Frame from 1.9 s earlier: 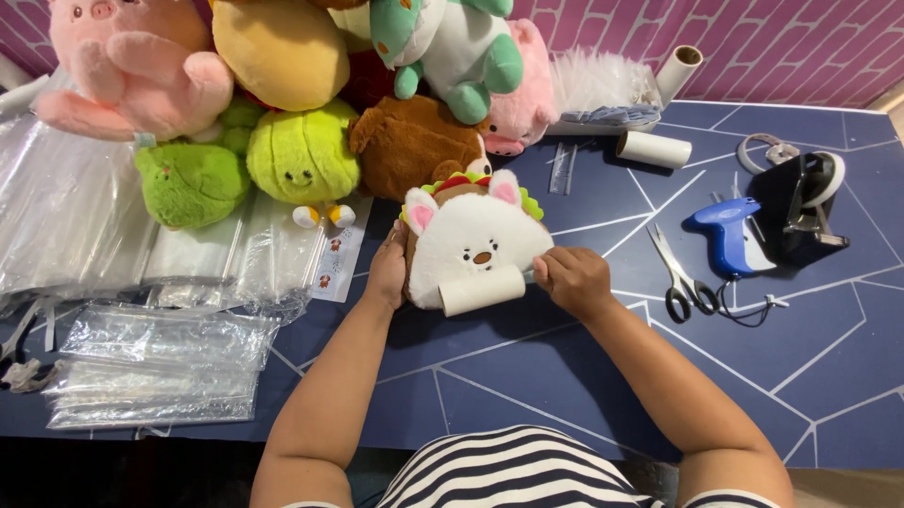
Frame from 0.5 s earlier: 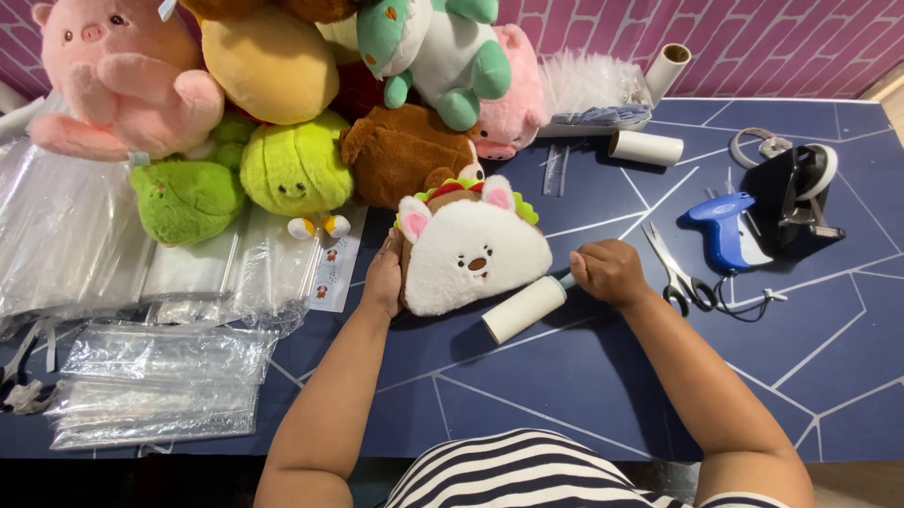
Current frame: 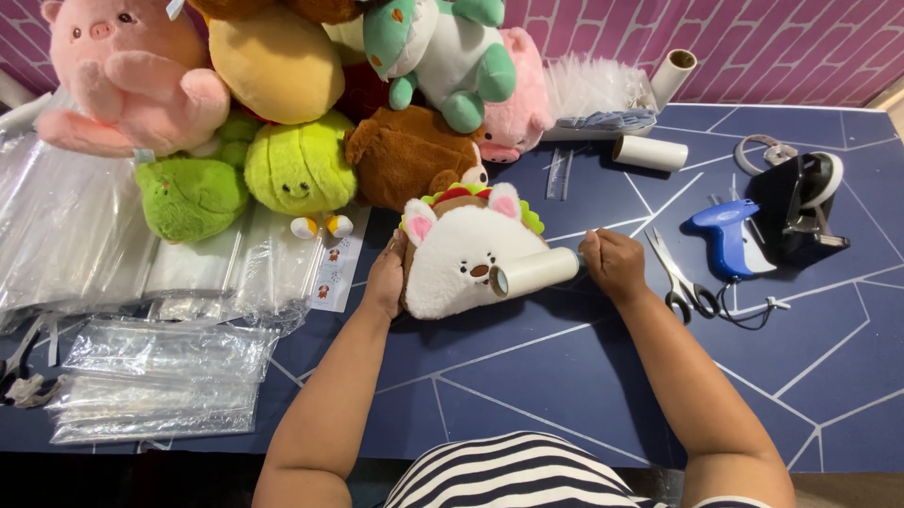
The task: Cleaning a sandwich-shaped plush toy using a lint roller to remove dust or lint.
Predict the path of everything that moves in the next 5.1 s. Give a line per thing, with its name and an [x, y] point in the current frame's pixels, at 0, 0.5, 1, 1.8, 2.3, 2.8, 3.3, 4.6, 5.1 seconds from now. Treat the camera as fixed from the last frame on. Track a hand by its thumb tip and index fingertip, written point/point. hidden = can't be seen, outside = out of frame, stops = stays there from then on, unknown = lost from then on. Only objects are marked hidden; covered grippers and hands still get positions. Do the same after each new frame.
lint roller with light blue handle: [537, 272] [542, 306] [536, 231] [524, 195] [478, 294] [471, 249] [471, 259] [491, 310] [414, 302]
right hand: [588, 234]/[586, 257] [596, 249]/[591, 271] [595, 218]/[592, 251] [581, 198]/[584, 227] [536, 244]/[558, 270] [533, 204]/[548, 230] [534, 198]/[553, 228] [504, 235]/[536, 245] [450, 216]/[479, 229]

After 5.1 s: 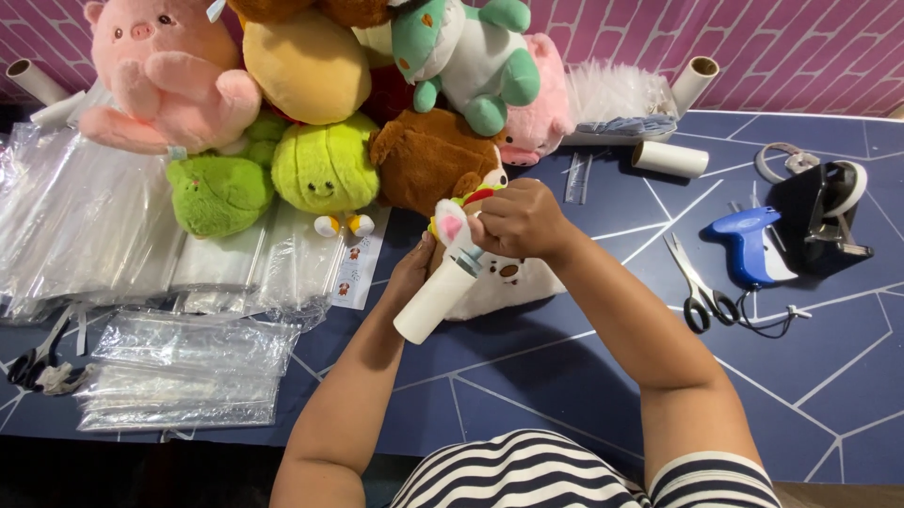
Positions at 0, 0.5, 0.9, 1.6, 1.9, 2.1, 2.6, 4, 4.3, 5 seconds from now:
lint roller with light blue handle: [435, 301] [522, 258] [526, 297] [545, 279] [551, 311] [542, 294] [550, 226] [549, 213] [585, 192] [577, 205]
left hand: [429, 235]/[449, 234] [422, 231]/[437, 228] [422, 230]/[440, 227] [424, 233]/[441, 230] [420, 232]/[438, 227] [420, 231]/[437, 228] [414, 230]/[429, 227] [427, 232]/[444, 232] stops
right hand: [473, 217]/[500, 230] [604, 210]/[610, 248] [593, 244]/[601, 268] [605, 238]/[609, 272] [595, 249]/[607, 280] [596, 246]/[596, 276] [613, 223]/[598, 251] [604, 213]/[597, 244] [635, 204]/[613, 236] [642, 208]/[624, 240]

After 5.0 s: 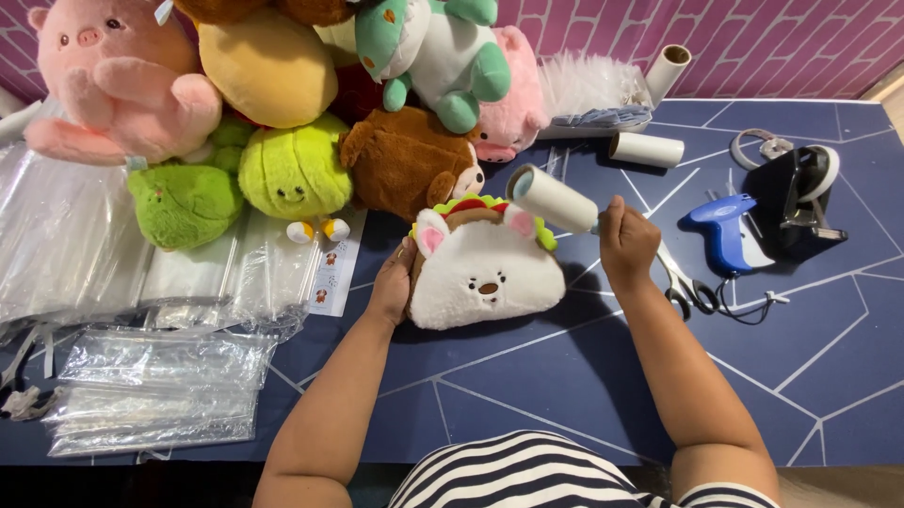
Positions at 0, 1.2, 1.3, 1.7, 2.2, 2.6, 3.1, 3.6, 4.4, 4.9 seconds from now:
white sandwich-shaped plush toy: [484, 264] [484, 265] [484, 266] [482, 265] [472, 253] stops
lint roller with light blue handle: [554, 200] [447, 277] [445, 272] [429, 189] [452, 286] [459, 310] [469, 324] [507, 305] [505, 312] [518, 282]
right hand: [618, 201]/[603, 234] [502, 208]/[522, 225] [495, 208]/[516, 223] [502, 153]/[516, 171] [513, 252]/[528, 267] [523, 270]/[537, 287] [527, 279]/[543, 297] [557, 256]/[572, 275] [559, 259]/[566, 276] [571, 243]/[574, 271]

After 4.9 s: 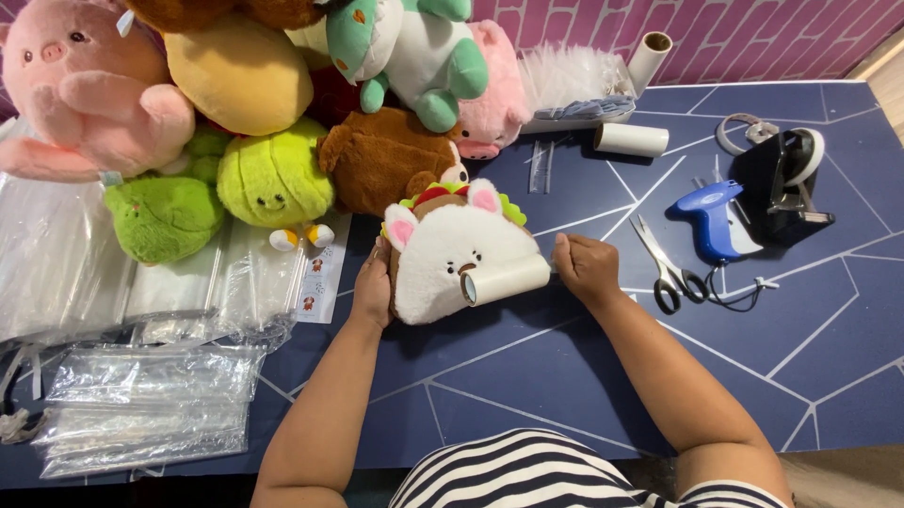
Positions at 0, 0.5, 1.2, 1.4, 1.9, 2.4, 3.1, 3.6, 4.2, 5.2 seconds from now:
white sandwich-shaped plush toy: [460, 253] [455, 248] [457, 249] [456, 247] [468, 251] [469, 262] [471, 259] [460, 256] [466, 255] [479, 278]
lint roller with light blue handle: [507, 279] [548, 220] [548, 221] [530, 278] [512, 298] [426, 264] [492, 290] [474, 211] [501, 289] [545, 207]
left hand: [380, 235]/[398, 230] [374, 241]/[391, 231] [376, 247]/[389, 231] [376, 242]/[394, 230] [390, 241]/[411, 234] [397, 247]/[416, 244] [397, 241]/[417, 239] [384, 237]/[404, 230] [386, 238]/[408, 234] [406, 246]/[423, 243]
right hand: [559, 238]/[564, 266] [600, 218]/[582, 248] [608, 215]/[588, 244] [589, 236]/[574, 265] [581, 249]/[576, 267] [485, 213]/[507, 232] [564, 243]/[571, 275] [552, 186]/[554, 221] [573, 252]/[576, 286] [592, 228]/[573, 272]

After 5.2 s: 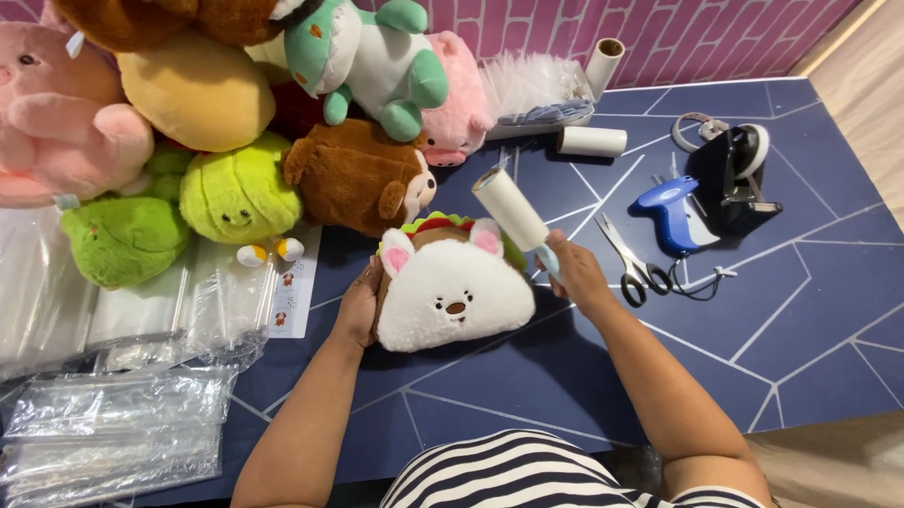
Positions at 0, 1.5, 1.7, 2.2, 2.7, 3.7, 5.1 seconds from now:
white sandwich-shaped plush toy: [452, 284] [495, 325] [504, 328] [513, 326] [511, 328] [473, 278] [473, 292]
lint roller with light blue handle: [511, 210] [574, 270] [596, 273] [599, 275] [598, 279] [548, 249] [544, 255]
left hand: [377, 256]/[394, 253] [453, 321]/[439, 284] [465, 323]/[450, 286] [473, 320]/[461, 289] [472, 322]/[461, 288] [443, 288]/[413, 259] [435, 286]/[422, 255]
right hand: [558, 229]/[543, 272] [583, 326]/[589, 306] [602, 326]/[602, 308] [609, 323]/[605, 315] [614, 321]/[607, 323] [597, 282]/[595, 264] [557, 136]/[561, 123]

